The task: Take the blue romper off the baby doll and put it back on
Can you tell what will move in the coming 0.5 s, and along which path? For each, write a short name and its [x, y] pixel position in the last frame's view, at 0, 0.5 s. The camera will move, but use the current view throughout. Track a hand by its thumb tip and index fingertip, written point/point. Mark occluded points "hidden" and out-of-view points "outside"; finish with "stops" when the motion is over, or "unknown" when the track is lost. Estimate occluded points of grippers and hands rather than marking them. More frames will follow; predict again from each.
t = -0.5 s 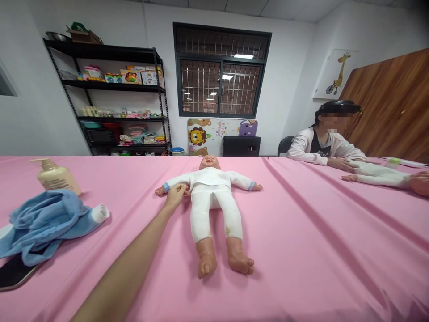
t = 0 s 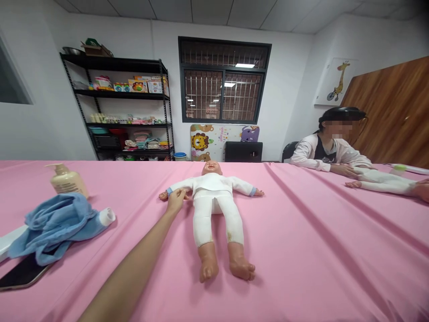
left hand: [186, 191]/[188, 194] [191, 208]/[192, 211]

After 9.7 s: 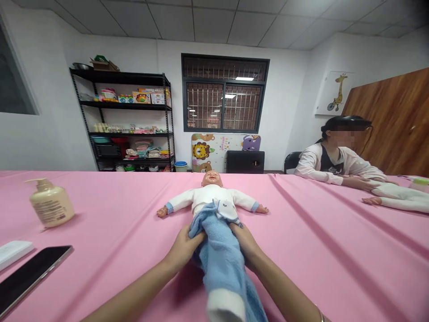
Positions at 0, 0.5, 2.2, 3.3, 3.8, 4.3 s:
blue fleece romper: [221, 255] [218, 246] [214, 253] [218, 233] [222, 253] [214, 260]
left hand: [208, 229]/[209, 224] [197, 212]/[200, 205] [210, 218]/[208, 214] [202, 220]/[198, 206] [214, 260]/[225, 252] [234, 263]/[235, 269]
right hand: [224, 219]/[218, 216] [216, 220]/[207, 216] [211, 231]/[207, 215] [239, 202]/[232, 206] unknown

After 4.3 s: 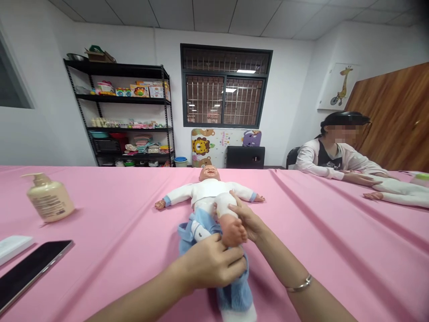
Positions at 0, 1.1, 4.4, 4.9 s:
baby doll in white top: hidden [213, 196] [215, 215] [216, 216]
blue fleece romper: [216, 255] [224, 234] [220, 246] [217, 252]
left hand: [236, 259]/[238, 264] [216, 220]/[222, 215] [183, 207]/[186, 212] [198, 217]/[199, 210]

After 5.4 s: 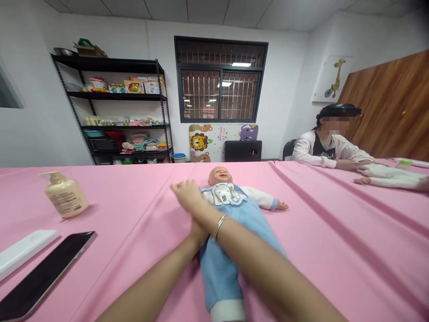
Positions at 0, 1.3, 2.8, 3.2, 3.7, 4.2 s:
blue fleece romper: [233, 240] [232, 234] [237, 225] [236, 228] [233, 235] [235, 235]
left hand: [211, 206]/[209, 196] [169, 199]/[164, 192] [198, 206]/[202, 206] [212, 197]/[212, 198] [213, 199]/[210, 200] [244, 200]/[248, 199]
right hand: [184, 193]/[178, 183] [217, 174]/[220, 177] [254, 200]/[250, 199] [247, 202]/[244, 201] [250, 203]/[252, 202] [251, 201]/[254, 206]

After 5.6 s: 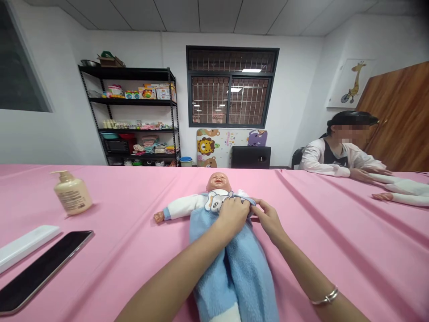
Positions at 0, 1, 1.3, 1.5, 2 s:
left hand: [245, 210]/[246, 206] [261, 235]/[262, 215] [248, 218]/[248, 201] [214, 200]/[210, 204] [198, 208]/[198, 216]
right hand: [249, 205]/[248, 204] [241, 193]/[240, 205] [245, 205]/[246, 203] [247, 212]/[247, 198] [245, 205]/[245, 211]

